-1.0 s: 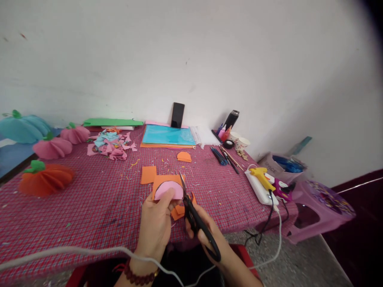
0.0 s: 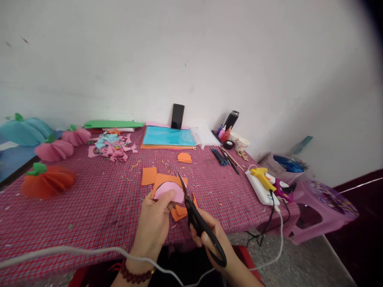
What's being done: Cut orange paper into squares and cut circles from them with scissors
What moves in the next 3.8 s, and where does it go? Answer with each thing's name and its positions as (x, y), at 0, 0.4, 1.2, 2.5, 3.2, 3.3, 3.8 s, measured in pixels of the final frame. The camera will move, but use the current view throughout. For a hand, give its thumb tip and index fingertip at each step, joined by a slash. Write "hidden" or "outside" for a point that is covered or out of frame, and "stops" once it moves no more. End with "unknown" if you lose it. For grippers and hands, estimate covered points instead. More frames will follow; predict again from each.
black-handled scissors: (194, 215) (198, 218) (203, 221) (211, 230) (212, 232) stops
pink semicircle paper template: (169, 191) (169, 190) (173, 189) (183, 206) (181, 211) (181, 212) (182, 217)
orange paper piece: (170, 179) (171, 177) (175, 175) (183, 188) (184, 193) (183, 194) (184, 198)
left hand: (178, 191)/(173, 192) (177, 190)/(173, 186) (181, 190)/(180, 187) (189, 211)/(190, 205) (184, 217)/(186, 216) (183, 219)/(183, 223) (182, 223)/(187, 220)
right hand: (204, 237)/(186, 211) (208, 241)/(187, 215) (215, 248)/(192, 220) (229, 255)/(197, 227) (230, 264)/(201, 232) (228, 264)/(201, 234) (228, 261)/(198, 226)

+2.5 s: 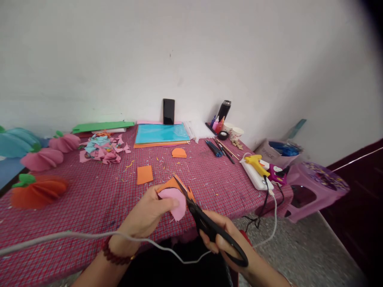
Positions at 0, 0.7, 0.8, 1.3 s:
pink semicircle paper template: (175, 201) (173, 206) (173, 207) (176, 211)
orange paper piece: (174, 184) (175, 188) (174, 190) (177, 194)
left hand: (181, 205)/(182, 199) (177, 212)/(178, 211) (176, 214)/(175, 218) (175, 217)/(180, 214)
right hand: (220, 243)/(191, 219) (221, 250)/(195, 224) stops

